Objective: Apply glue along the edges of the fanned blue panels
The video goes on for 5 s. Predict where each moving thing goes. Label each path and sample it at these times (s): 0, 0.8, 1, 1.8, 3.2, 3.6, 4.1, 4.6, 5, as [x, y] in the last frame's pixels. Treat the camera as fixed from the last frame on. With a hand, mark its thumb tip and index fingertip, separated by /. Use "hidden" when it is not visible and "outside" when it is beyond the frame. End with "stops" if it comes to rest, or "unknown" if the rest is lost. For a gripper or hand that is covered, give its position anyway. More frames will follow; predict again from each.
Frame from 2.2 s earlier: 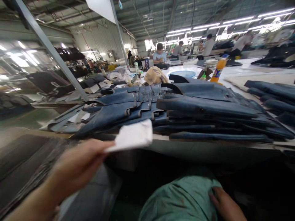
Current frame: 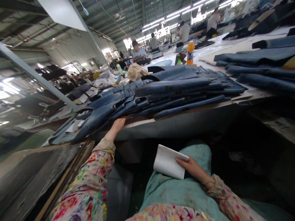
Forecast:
small white notebook: [170, 162] [177, 149] [194, 141] [191, 151] [194, 153] [195, 153] [200, 146] [197, 146] [200, 147]
small pen: hidden hidden hidden [157, 136] [217, 150] [212, 163] [213, 156] [214, 164] [215, 164]
right hand: [176, 160]/[175, 162] [188, 148]/[183, 146] [201, 152]/[193, 144] [208, 166]/[196, 159] [211, 149]/[210, 151] [202, 160]/[202, 162] [209, 154]/[207, 155] [204, 159]/[204, 158] [204, 159]/[204, 159]

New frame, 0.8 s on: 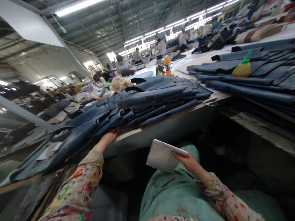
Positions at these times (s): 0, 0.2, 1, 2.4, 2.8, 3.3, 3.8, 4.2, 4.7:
small white notebook: [165, 156] [178, 145] [180, 154] [183, 156] [184, 156] [187, 148] [184, 148] [188, 149] [189, 149]
small pen: hidden hidden [145, 146] [201, 149] [199, 163] [199, 155] [201, 163] [202, 163] [203, 164]
right hand: [174, 153]/[170, 152] [185, 154]/[178, 148] [196, 166]/[186, 161] [196, 149]/[196, 151] [190, 161]/[191, 163] [195, 154]/[195, 156] [192, 160]/[192, 159] [192, 160]/[193, 160] [195, 160]/[195, 160]

